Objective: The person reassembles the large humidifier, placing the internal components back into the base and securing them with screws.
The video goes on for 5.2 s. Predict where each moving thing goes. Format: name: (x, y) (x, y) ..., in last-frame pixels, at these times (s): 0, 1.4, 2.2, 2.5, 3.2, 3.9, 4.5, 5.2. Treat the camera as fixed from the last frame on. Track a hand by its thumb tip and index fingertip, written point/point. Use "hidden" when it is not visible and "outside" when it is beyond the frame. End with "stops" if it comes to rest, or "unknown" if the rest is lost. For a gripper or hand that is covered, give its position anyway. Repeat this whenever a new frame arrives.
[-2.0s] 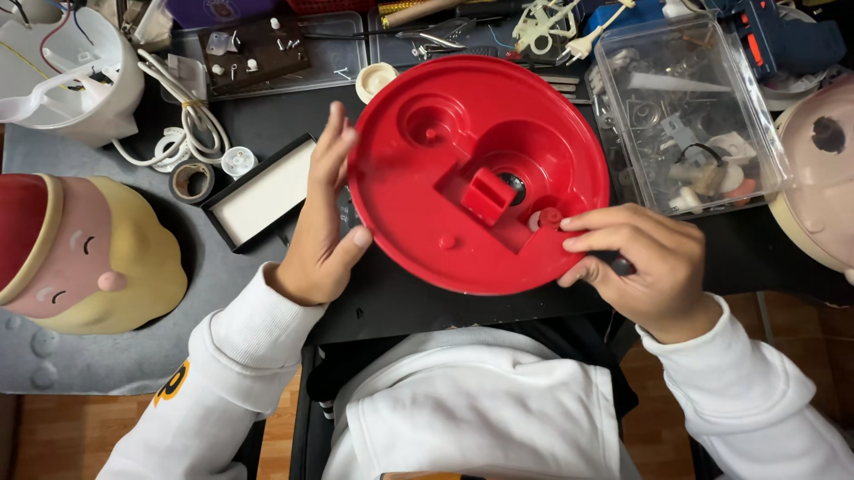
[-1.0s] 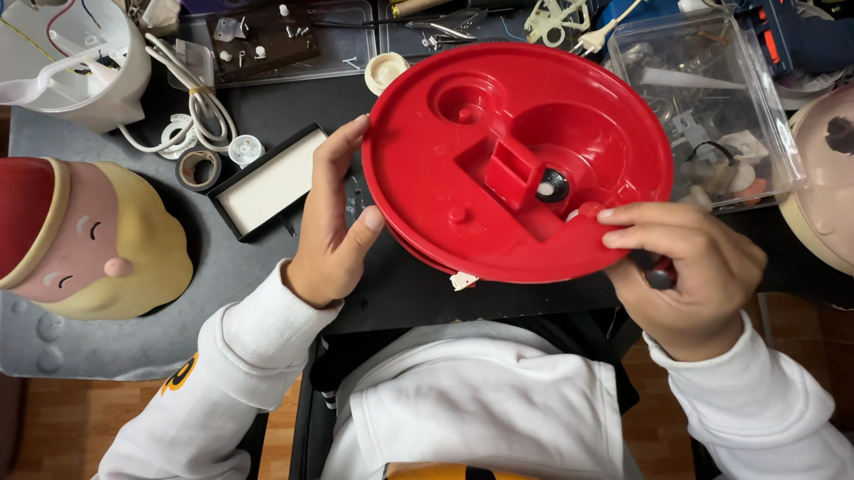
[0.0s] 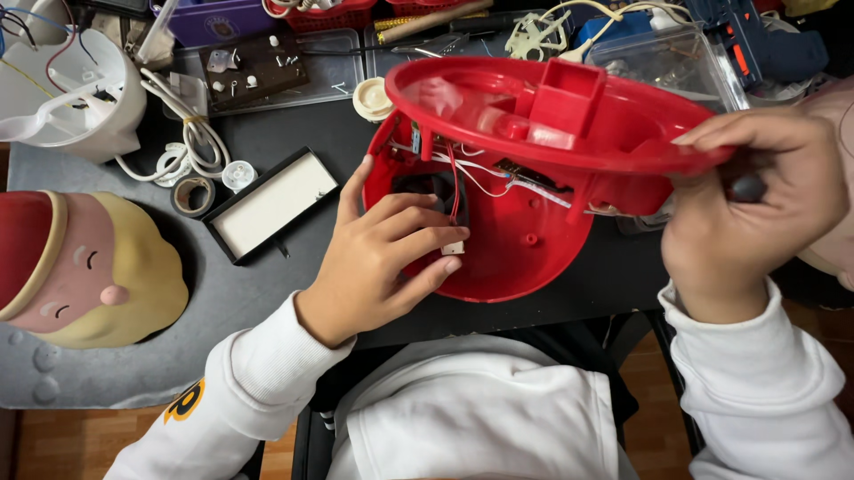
red round humidifier inner plate: (558, 117) (646, 113) (601, 122) (558, 152) (537, 152) (499, 170) (490, 181) (486, 202)
red humidifier base bowl: (480, 220) (476, 209) (477, 229) (496, 282) (477, 240) (472, 270) (462, 284) (398, 270)
dark-handled screwdriver: (745, 185) hidden hidden (727, 235) (671, 255) (702, 273) (680, 283) (639, 297)
left hand: (456, 258)/(464, 237) (417, 273)/(402, 253) (458, 317)/(448, 293) (478, 309)/(477, 284) (479, 302)/(476, 251) (460, 290)/(451, 250) (444, 281)/(438, 240) (418, 277)/(409, 219)
right hand: (686, 130)/(718, 141) (832, 127)/(810, 135) (730, 119)/(780, 156) (622, 199)/(690, 210) (636, 187)/(628, 201) (533, 254)/(537, 250) (503, 288)/(515, 271) (449, 326)/(482, 300)

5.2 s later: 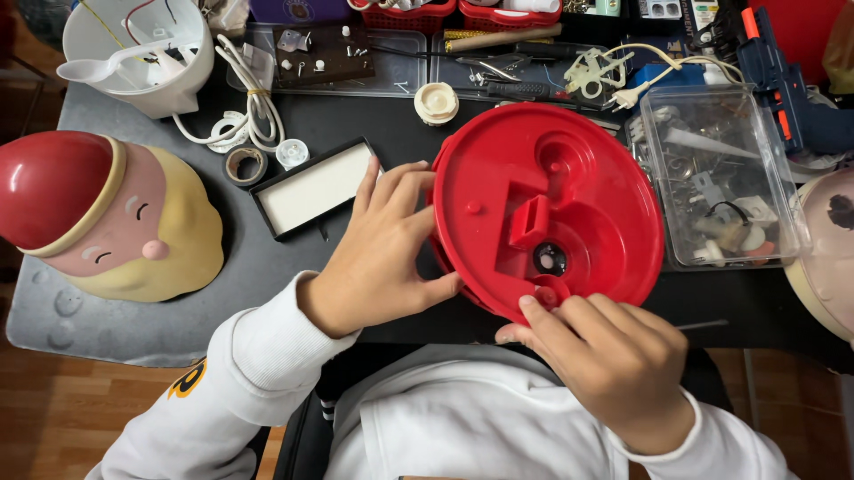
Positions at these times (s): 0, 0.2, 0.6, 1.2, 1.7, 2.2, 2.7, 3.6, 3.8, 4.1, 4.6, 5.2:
dark-handled screwdriver: (694, 325) (683, 323) (647, 305) (702, 293) (686, 294) (685, 309) (699, 302) (727, 305) (728, 317) (695, 313) (683, 309) (693, 313)
left hand: (467, 276)/(467, 218) (451, 284)/(454, 167) (447, 222)/(437, 146) (450, 213)/(442, 148) (435, 212)/(454, 133) (442, 201)/(458, 141) (453, 278)/(444, 215) (464, 284)/(445, 216) (465, 284)/(446, 218) (469, 280)/(473, 271) (468, 262)/(464, 264) (475, 272)/(472, 269)
right hand: (492, 328)/(531, 307) (484, 329)/(523, 306) (470, 314)/(507, 296) (546, 311)/(552, 295) (547, 321)/(542, 295) (546, 320)/(535, 299) (563, 305)/(559, 290) (590, 293)/(592, 287) (586, 299)/(577, 293) (571, 304)/(549, 304) (570, 296)/(550, 311) (563, 295)/(557, 313)

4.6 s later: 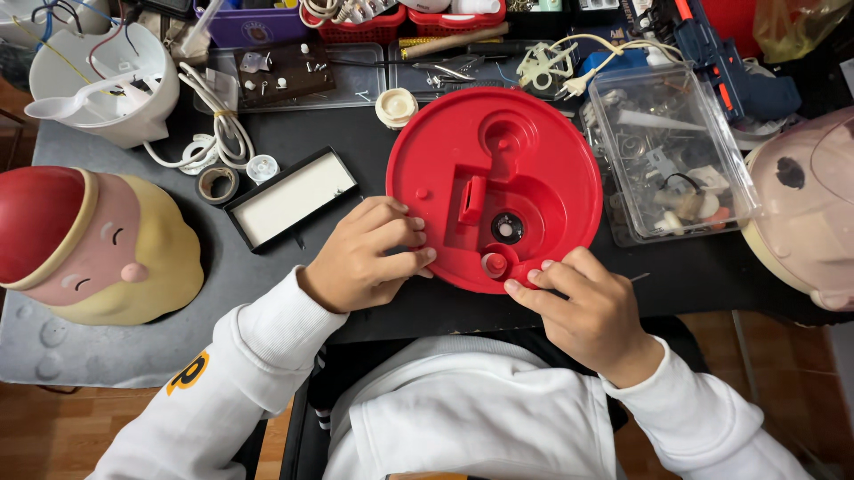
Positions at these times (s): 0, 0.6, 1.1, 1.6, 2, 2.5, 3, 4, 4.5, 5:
red round humidifier inner plate: (494, 191) (495, 190) (495, 188) (495, 187) (486, 200) (476, 203) (477, 199) (462, 222) stops
dark-handled screwdriver: (635, 277) (643, 279) (642, 278) (637, 274) (653, 254) (645, 271) (668, 246) hidden hidden (586, 295)
left hand: (433, 255)/(430, 257) (440, 263)/(436, 260) (444, 265)/(436, 267) (448, 272)/(439, 264) (429, 281)/(416, 262) (390, 265)/(408, 241) (445, 290)/(440, 282) (373, 293)/(380, 274) (384, 246)/(376, 183) (380, 243)/(378, 191)
right hand: (533, 277)/(517, 293) (526, 277)/(523, 295) (524, 276)/(526, 293) (523, 278)/(525, 288) (523, 293)/(526, 267) (525, 286)/(521, 292) (555, 258)/(548, 264) (555, 257)/(543, 255) (543, 280)/(542, 268) (545, 275)/(544, 266)

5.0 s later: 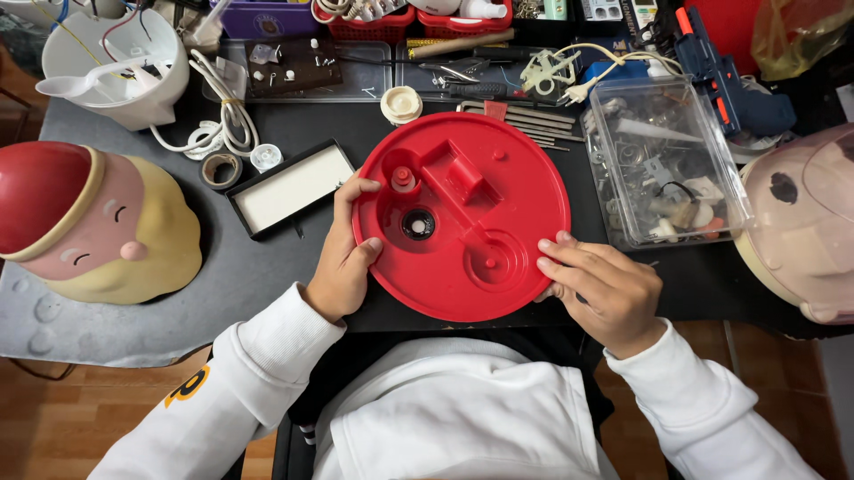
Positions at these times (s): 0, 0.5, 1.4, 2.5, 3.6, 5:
red round humidifier inner plate: (462, 216) (471, 228) (479, 206) (478, 220) (508, 204) hidden
red humidifier base bowl: hidden hidden hidden hidden (501, 282) (527, 213)
dark-handled screwdriver: (582, 296) (583, 294) (586, 290) (606, 287) (666, 302) (690, 293)
left hand: (381, 236)/(381, 184) (384, 229)/(398, 161) (396, 227)/(404, 160) (393, 206)/(397, 135) (378, 219)/(410, 157) (420, 247)/(403, 187)
right hand: (542, 275)/(542, 266) (539, 300)/(546, 260) (541, 267)/(545, 251) (556, 272)/(558, 245) (614, 291)/(630, 263) (663, 282)/(659, 261)

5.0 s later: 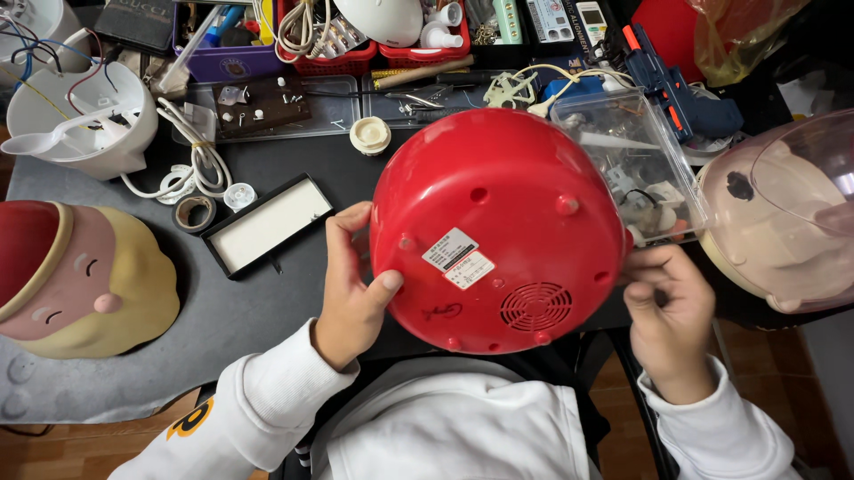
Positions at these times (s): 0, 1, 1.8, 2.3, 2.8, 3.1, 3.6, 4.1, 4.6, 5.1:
red humidifier base bowl: (496, 232) (493, 236) (474, 255) (476, 253) (476, 253) (473, 248) (468, 252) (468, 251) (475, 241) (469, 237)
dark-handled screwdriver: (658, 296) (637, 295) (612, 301) (613, 304) (614, 303) (602, 302) (596, 297) (592, 297) (592, 280) (590, 282)
left hand: (392, 277)/(374, 216) (400, 274)/(377, 220) (392, 245)/(380, 217) (390, 246)/(377, 204) (398, 247)/(380, 205) (393, 243)/(376, 213) (387, 234)/(371, 243) (389, 229)/(382, 189) (400, 239)/(404, 193) (393, 239)/(398, 183)
right hand: (631, 289)/(628, 267) (604, 289)/(617, 270) (564, 284)/(578, 260) (563, 294)/(583, 266) (566, 292)/(584, 267) (564, 284)/(577, 253) (561, 282)/(571, 238) (552, 290)/(574, 228) (565, 268)/(562, 220) (555, 272)/(559, 219)

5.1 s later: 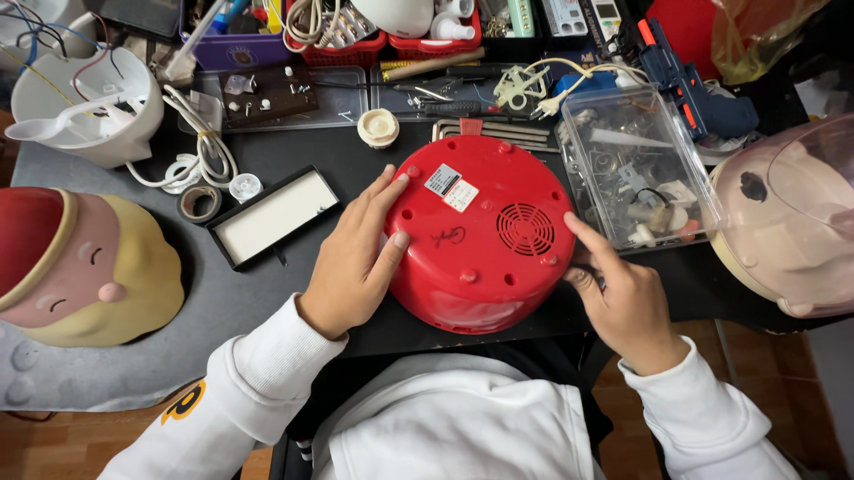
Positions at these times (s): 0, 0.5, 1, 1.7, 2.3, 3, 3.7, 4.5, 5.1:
dark-handled screwdriver: (599, 281) (596, 299) stops
left hand: (402, 233)/(408, 176) (391, 236)/(399, 189) (400, 240)/(388, 193) (327, 123)/(338, 126) (348, 118)/(351, 120) (342, 114)/(351, 115) (335, 116)/(345, 117) (310, 163)/(319, 170) (329, 224)/(346, 222)
right hand: (564, 270)/(569, 217) (560, 285)/(568, 235) (562, 289)/(573, 238) (574, 289)/(590, 235) (574, 290)/(588, 235) (575, 294)/(586, 239) stops

